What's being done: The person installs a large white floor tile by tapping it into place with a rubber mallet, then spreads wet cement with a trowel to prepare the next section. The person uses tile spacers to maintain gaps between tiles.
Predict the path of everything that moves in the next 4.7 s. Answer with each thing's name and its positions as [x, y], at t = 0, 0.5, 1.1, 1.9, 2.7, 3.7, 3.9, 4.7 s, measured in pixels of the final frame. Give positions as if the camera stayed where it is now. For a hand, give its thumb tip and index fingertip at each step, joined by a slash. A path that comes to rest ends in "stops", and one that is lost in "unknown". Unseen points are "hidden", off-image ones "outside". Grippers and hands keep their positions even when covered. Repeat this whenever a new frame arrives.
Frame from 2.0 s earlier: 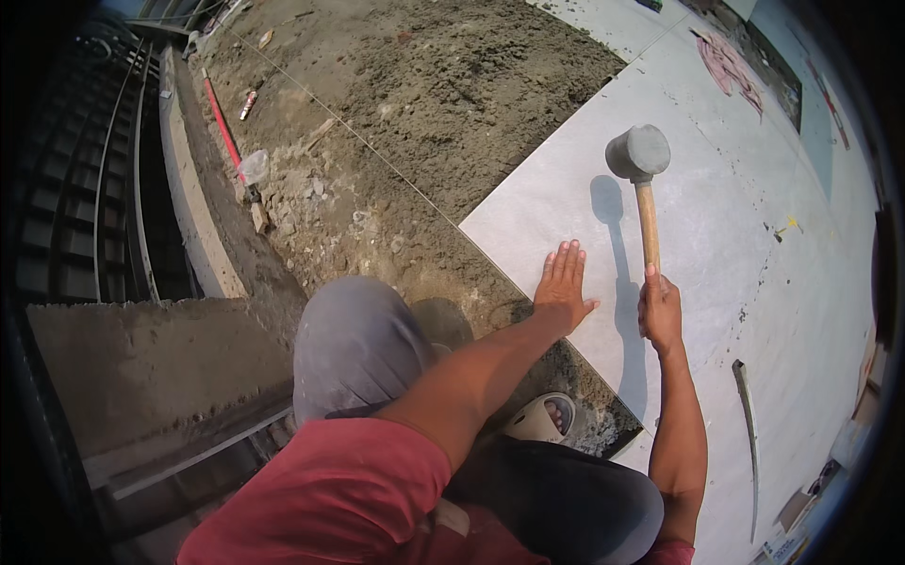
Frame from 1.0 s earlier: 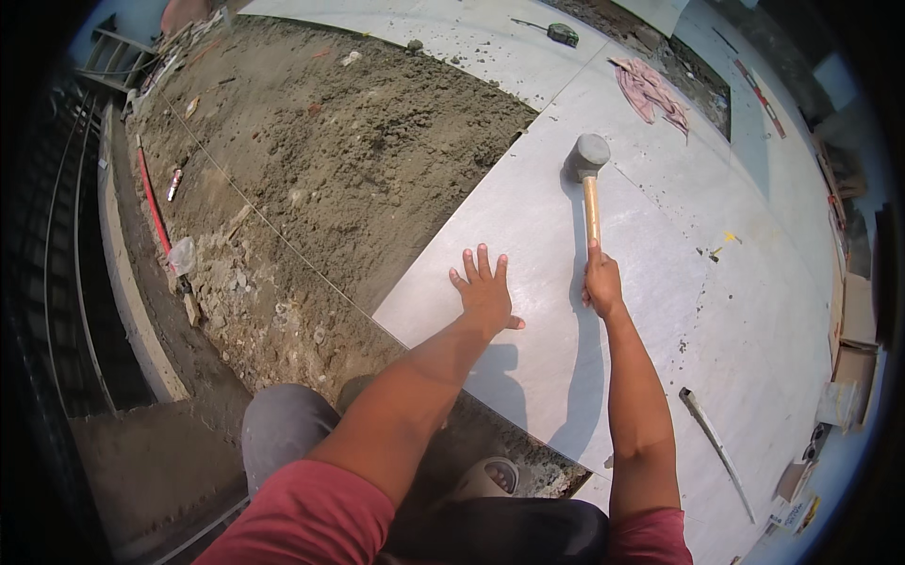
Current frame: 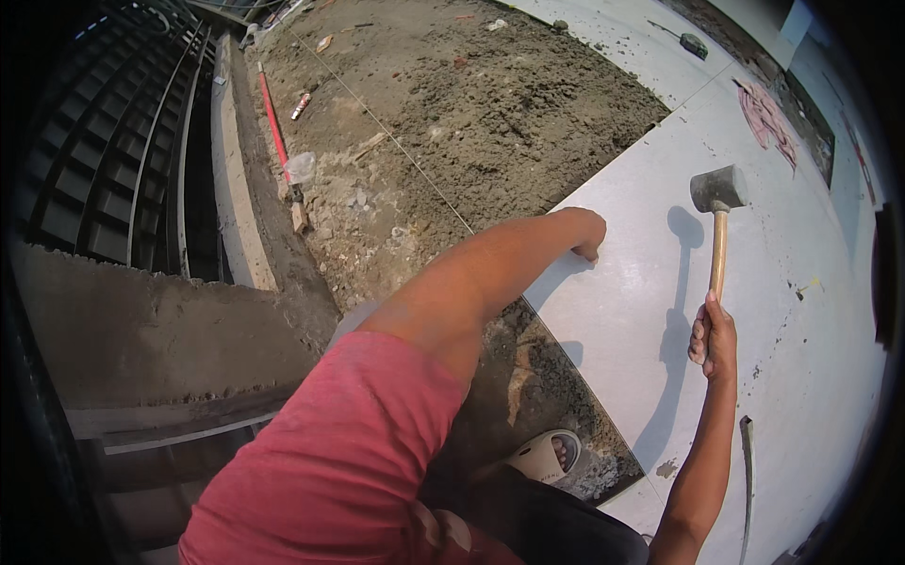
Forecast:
rubber mallet with wooden handle: [720, 223] [714, 303] [703, 297] [727, 314] [692, 240] [818, 278] [703, 422] [679, 447]
left hand: [590, 264]/[582, 247] [466, 215]/[469, 213] [504, 217]/[510, 189] unknown
right hand: [712, 291]/[705, 318] [684, 362]/[687, 377] [676, 361]/[677, 374] [683, 402]/[658, 415] [708, 279]/[694, 307] [764, 367]/[737, 385] [651, 431]/[648, 436] [643, 473]/[626, 486]

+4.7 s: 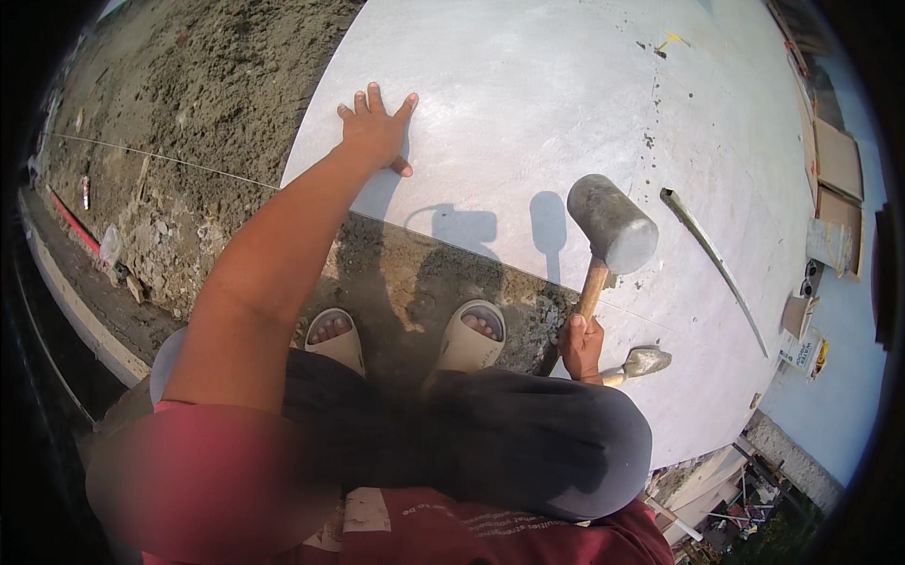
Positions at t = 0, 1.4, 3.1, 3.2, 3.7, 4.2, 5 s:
rubber mallet with wooden handle: [601, 261] [696, 215] [582, 112] stops
metal trowel with wooden handle: [632, 369] [632, 369] [230, 283] [215, 280] [182, 279] [432, 318] [613, 360]
left hand: [403, 175]/[412, 96] [400, 171]/[406, 95] [406, 484]/[445, 424] [399, 486]/[444, 422] [397, 495]/[435, 425] [412, 473]/[443, 429] [351, 310]/[356, 238]
right hand: [580, 305]/[574, 323] [642, 290]/[610, 305] [424, 202]/[434, 176] [397, 195]/[412, 172] [334, 191]/[350, 180] [581, 283]/[578, 266] [610, 377]/[625, 370]

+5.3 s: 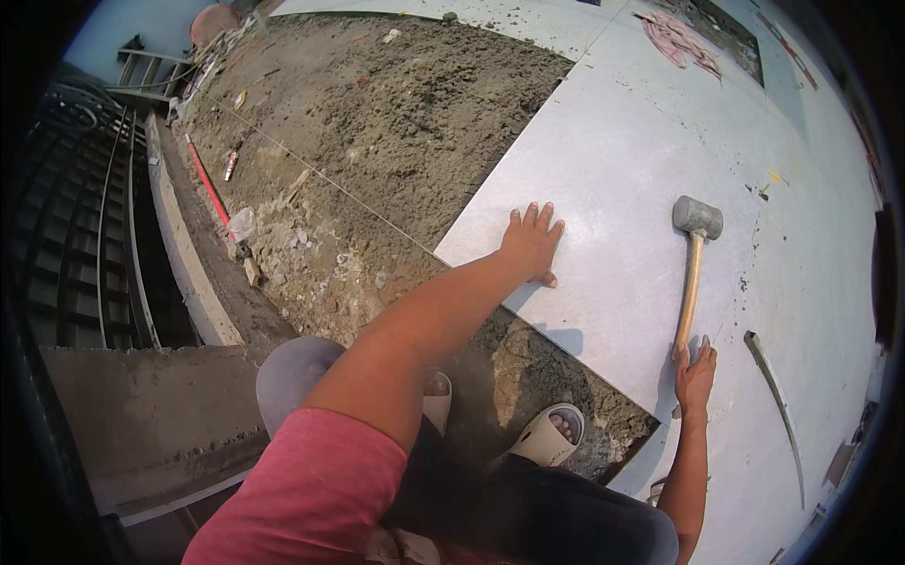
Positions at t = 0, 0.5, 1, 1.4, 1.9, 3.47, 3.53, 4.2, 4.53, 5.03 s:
rubber mallet with wooden handle: [696, 249] [685, 291] [789, 350] [736, 348] [728, 402] [712, 150] [734, 142] [732, 200] [733, 185] [761, 102]
left hand: [552, 284]/[555, 223] [560, 266]/[557, 219] [549, 267]/[556, 214] [551, 268]/[556, 213] [547, 268]/[555, 212] [618, 255]/[590, 195] [622, 240]/[591, 184] [616, 222]/[576, 164] [614, 223]/[575, 168] unknown
right hand: [688, 355]/[707, 341] [664, 350]/[662, 353] [702, 399]/[684, 375] [677, 411]/[660, 406] [679, 428]/[663, 430] [695, 242]/[681, 276] [725, 238]/[705, 268] [715, 249]/[702, 275] [707, 239]/[703, 262] [725, 169]/[707, 186]

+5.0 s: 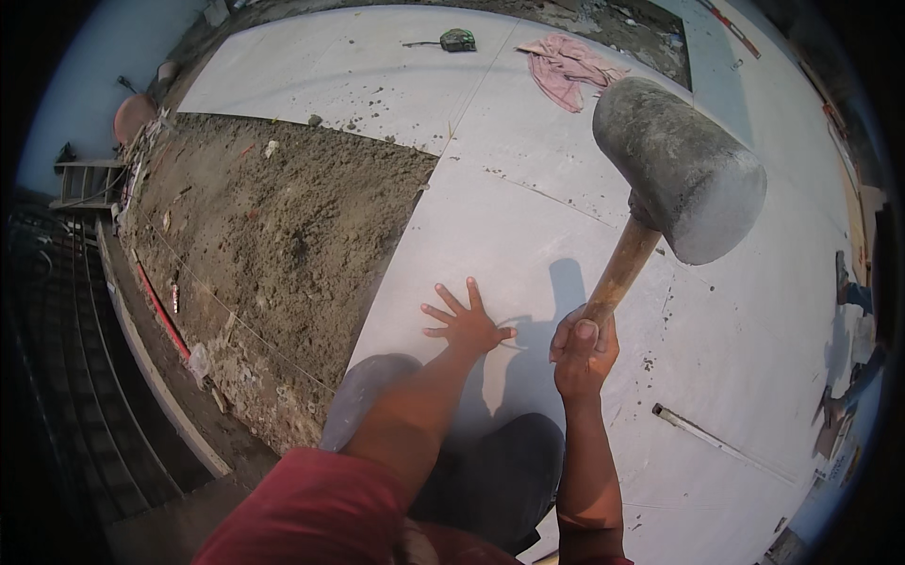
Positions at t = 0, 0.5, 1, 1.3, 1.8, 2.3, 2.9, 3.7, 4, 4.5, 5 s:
rubber mallet with wooden handle: [643, 233] [542, 238] [493, 233] [571, 302] [531, 305] [509, 237] [495, 264] [635, 390] [718, 405] [648, 443] [611, 478]
right hand: [580, 325]/[568, 327] [517, 279]/[526, 287] [516, 281]/[530, 297] [536, 330]/[544, 330] [552, 352]/[560, 372] [536, 315]/[544, 328] [500, 301]/[515, 310] [600, 412]/[593, 413] [638, 463]/[619, 467] [562, 484]/[548, 475] [567, 481]/[560, 479]

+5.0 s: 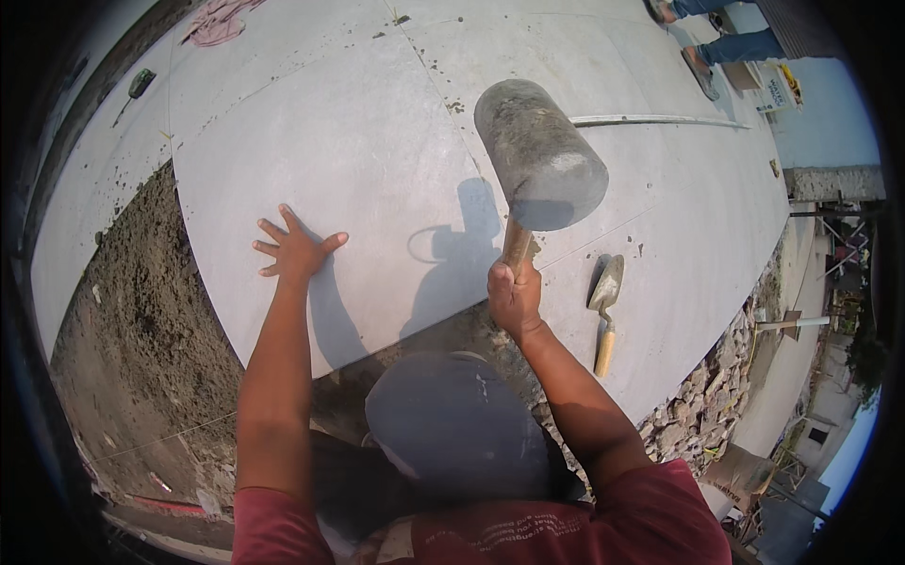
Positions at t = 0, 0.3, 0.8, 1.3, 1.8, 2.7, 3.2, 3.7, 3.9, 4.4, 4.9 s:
rubber mallet with wooden handle: [526, 209] [591, 93] [603, 141] [479, 130] [373, 129] [220, 112] [243, 59] [354, 96] [326, 109] [474, 66] [480, 86]
left hand: [342, 240]/[278, 212] [344, 236]/[280, 208] [364, 240]/[306, 203] [373, 246]/[313, 208] [361, 245]/[291, 218] [339, 267]/[272, 245] [340, 268]/[274, 247] [340, 269]/[272, 248] [337, 267]/[268, 248] [349, 261]/[288, 208] unknown
right hand: [481, 252]/[487, 265] [553, 226]/[543, 248] [538, 239]/[526, 252] [474, 188]/[476, 209] [407, 188]/[430, 218] [287, 166]/[318, 191] [295, 164]/[316, 186] [342, 183]/[358, 202] [387, 183]/[405, 210] [481, 189]/[482, 215] [464, 179]/[457, 195]

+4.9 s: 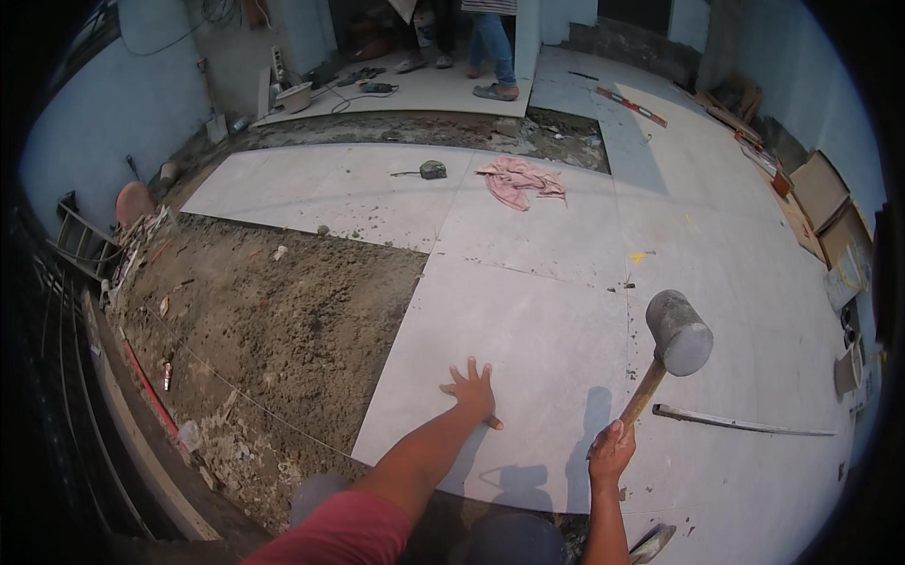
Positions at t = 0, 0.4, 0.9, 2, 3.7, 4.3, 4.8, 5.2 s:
rubber mallet with wooden handle: [658, 367] [683, 374] [619, 398] [598, 456] [541, 434] [573, 365] [552, 349] [586, 359]
right hand: [614, 425]/[600, 433] [628, 434]/[613, 442] [588, 433]/[584, 449] [572, 509]/[563, 519] [549, 488]/[569, 488] [557, 411]/[561, 423] [550, 390]/[552, 408] [567, 411]/[555, 432]

